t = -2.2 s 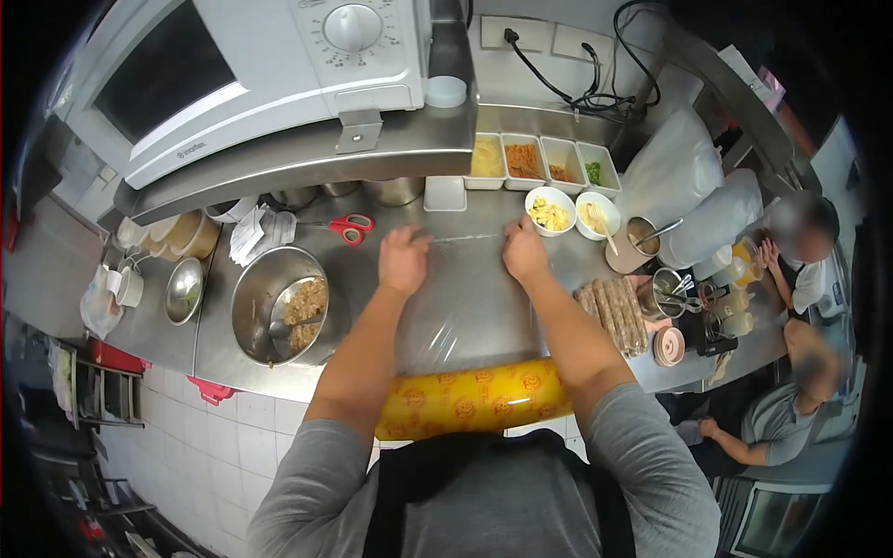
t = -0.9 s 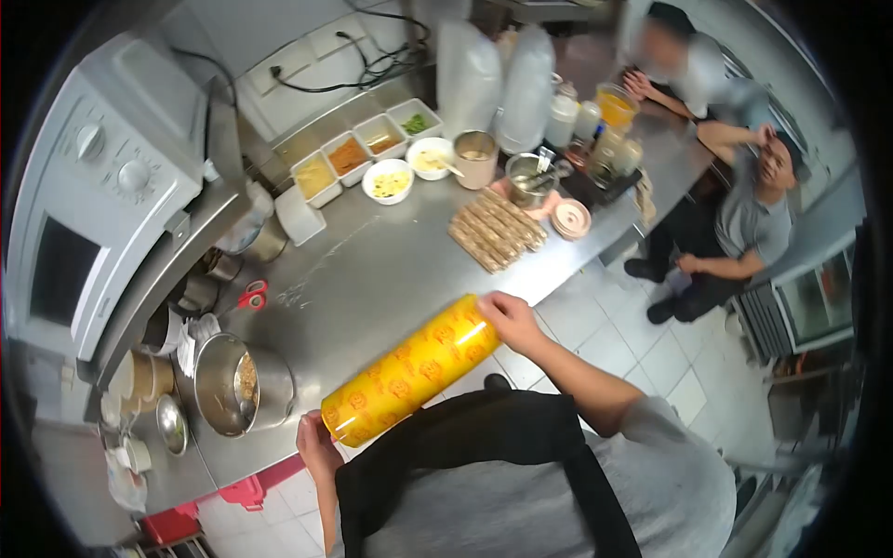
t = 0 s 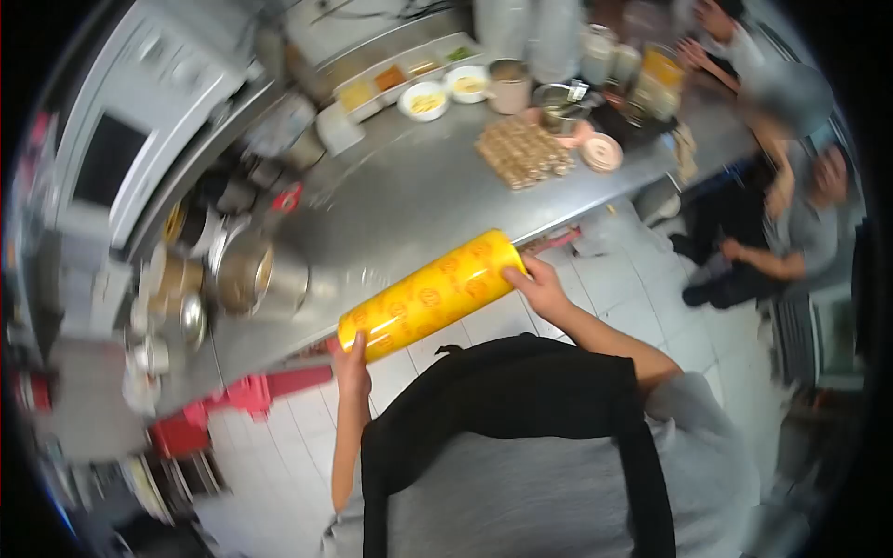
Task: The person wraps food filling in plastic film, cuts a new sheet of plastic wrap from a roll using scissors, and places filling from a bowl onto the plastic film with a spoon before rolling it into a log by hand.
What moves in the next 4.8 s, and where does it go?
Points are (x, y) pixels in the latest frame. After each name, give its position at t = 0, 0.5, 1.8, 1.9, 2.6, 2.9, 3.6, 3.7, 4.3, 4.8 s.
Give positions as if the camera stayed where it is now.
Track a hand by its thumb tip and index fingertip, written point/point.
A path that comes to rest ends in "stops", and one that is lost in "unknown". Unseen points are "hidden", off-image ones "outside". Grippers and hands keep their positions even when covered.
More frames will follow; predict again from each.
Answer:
yellow plastic wrap roll: (431, 296) (447, 307) (456, 316) (453, 316) (451, 324) (451, 323) (453, 360) (436, 380) (189, 410) (186, 309)
red-handled scissors: (285, 201) (285, 201) (454, 200) (533, 215) (530, 243) (521, 245) (332, 381) (317, 429) (328, 219) (301, 219)
left hand: (361, 334)/(356, 322) (381, 350)/(381, 338) (377, 350)/(382, 344) (376, 351)/(380, 344) (381, 365)/(382, 354) (380, 365)/(381, 352) (394, 378)/(387, 369) (382, 392)/(367, 380) (169, 415)/(147, 408) (155, 314)/(140, 307)
right hand: (504, 272)/(502, 268) (524, 276)/(524, 260) (472, 211)/(482, 207) (551, 224)/(557, 217) (550, 249)/(559, 242) (538, 252)/(548, 242) (353, 387)/(363, 366) (354, 415)/(354, 400) (344, 227)/(337, 222) (253, 225)/(251, 225)

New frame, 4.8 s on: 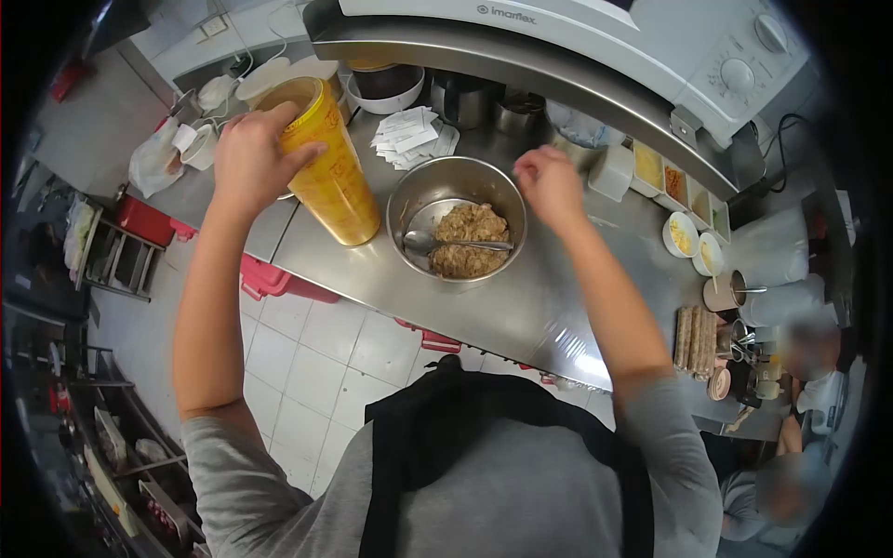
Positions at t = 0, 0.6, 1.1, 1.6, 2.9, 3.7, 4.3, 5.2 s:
red-handled scissors: (552, 222) (522, 181) stops
metal spoon: (449, 243) (419, 249) (455, 202) (463, 200) (546, 233) (637, 325) (618, 335) (648, 323)
portion of minced filling: hidden hidden hidden hidden (505, 229) (618, 324) (618, 321) (626, 327)
left hand: (310, 151)/(293, 117) (408, 261)/(395, 254) (417, 259)/(394, 239) (423, 239)/(394, 216) (439, 235)/(418, 211) (539, 330)/(543, 312) (534, 321)/(534, 303) (542, 327)/(550, 312)
right hand: (516, 186)/(509, 179) (440, 245)/(438, 233) (489, 202)/(478, 194) (499, 197)/(488, 198) (588, 248)/(576, 240) (654, 350)/(649, 340) (646, 351)/(639, 343) (667, 344)/(659, 335)

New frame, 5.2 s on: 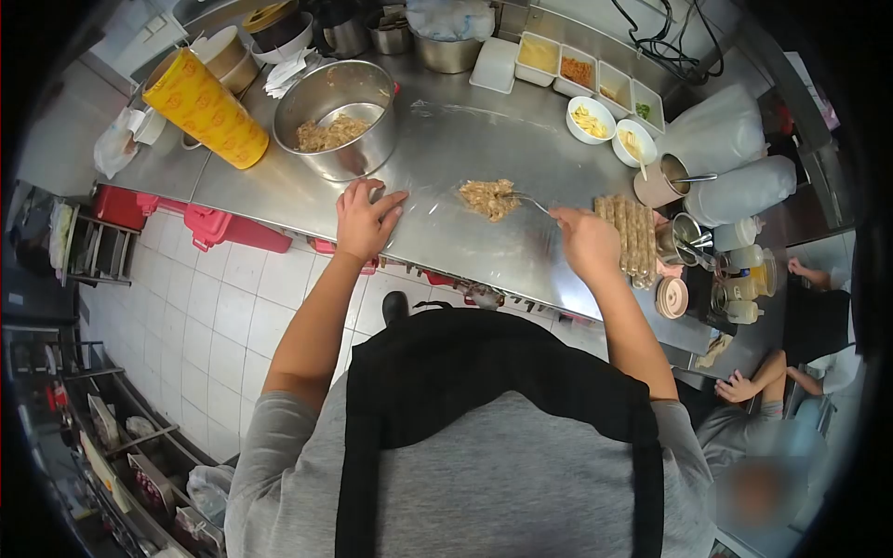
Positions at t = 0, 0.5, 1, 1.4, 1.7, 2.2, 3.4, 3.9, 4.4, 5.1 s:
metal spoon: (527, 198) (519, 201) (485, 200) (496, 197) (547, 207) (508, 196) (514, 193) (544, 192) (531, 181) (563, 193)
right hand: (560, 222)/(549, 213) (552, 224)/(542, 215) (525, 221)/(516, 212) (533, 221)/(522, 214) (572, 230)/(562, 221) (541, 220)/(533, 213) (546, 214)/(537, 210) (570, 223)/(562, 217) (555, 208)/(545, 199) (597, 214)/(589, 207)

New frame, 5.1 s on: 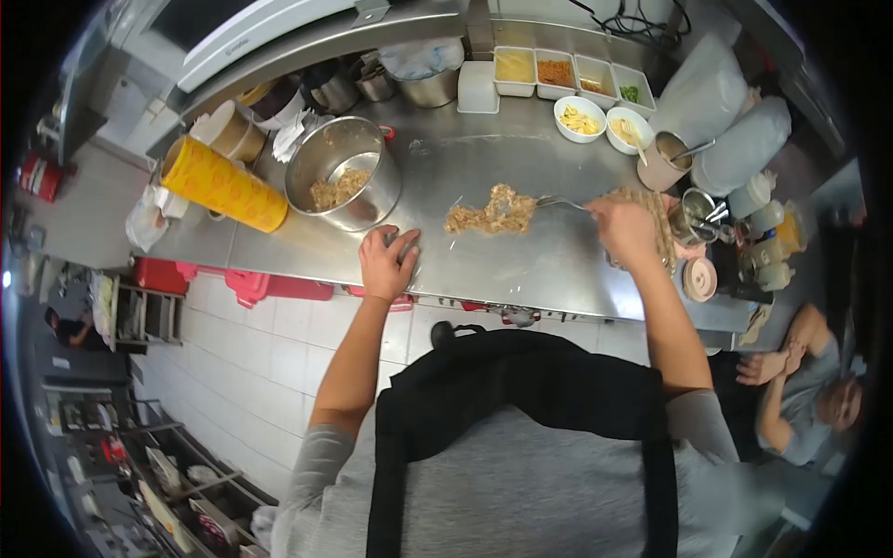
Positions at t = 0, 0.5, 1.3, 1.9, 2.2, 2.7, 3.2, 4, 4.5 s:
metal spoon: (561, 201) (519, 183) (526, 188) (510, 189) (524, 206) (511, 187) (334, 153) (523, 203) (515, 223)
portion of minced filling: (493, 213) (483, 217) (482, 217) (481, 219) (485, 220) (482, 218) (478, 219) stops
right hand: (598, 214)/(590, 208) (553, 183)/(544, 181) (563, 203)/(556, 198) (550, 193)/(542, 189) (556, 208)/(550, 205) (546, 188)/(533, 186) (390, 165)/(366, 156) (561, 222)/(546, 213) (556, 244)/(538, 235)

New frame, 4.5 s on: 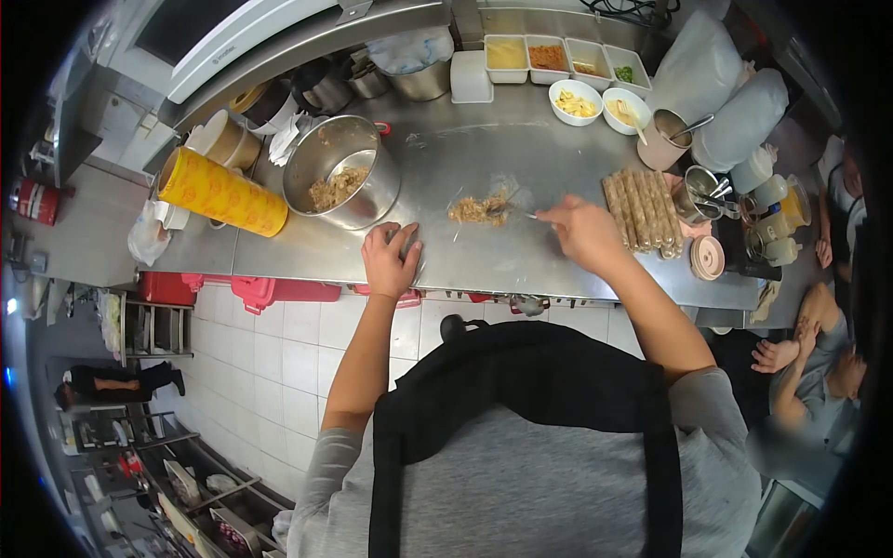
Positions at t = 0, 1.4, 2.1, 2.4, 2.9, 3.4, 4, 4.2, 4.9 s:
metal spoon: (518, 211) (525, 195) (523, 201) (489, 205) (521, 207) (505, 208) (501, 209) (474, 206) (539, 197)
portion of minced filling: (477, 211) (489, 210) (496, 211) (486, 215) (505, 213) (493, 216) (487, 214) (476, 218) (498, 214)
right hand: (560, 229)/(542, 221) (567, 211)/(552, 206) (566, 209)/(548, 203) (532, 210)/(517, 206) (563, 227)/(541, 216) (546, 233)/(522, 218) (537, 229)/(517, 215) (525, 219)/(501, 211) (574, 213)/(560, 207)

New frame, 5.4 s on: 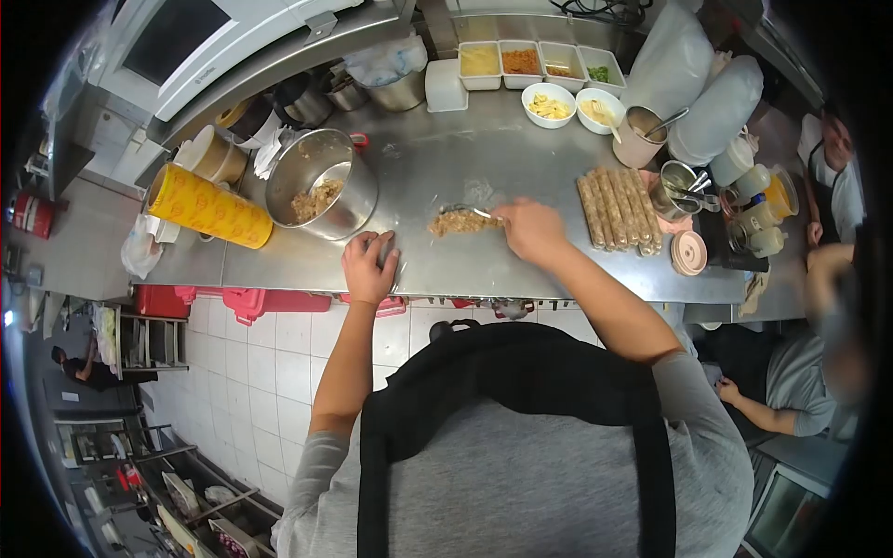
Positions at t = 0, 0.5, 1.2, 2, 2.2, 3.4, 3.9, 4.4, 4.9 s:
metal spoon: (476, 211) (512, 209) (499, 218) (461, 218) (452, 228) (498, 208) (498, 217) (524, 210) (516, 206)
right hand: (510, 221)/(497, 215) (549, 225)/(534, 216) (537, 241)/(518, 227) (502, 233)/(490, 227) (493, 239)/(480, 233) (530, 225)/(516, 218) (531, 235)/(514, 226) (554, 213)/(540, 208) (551, 198)/(540, 197)

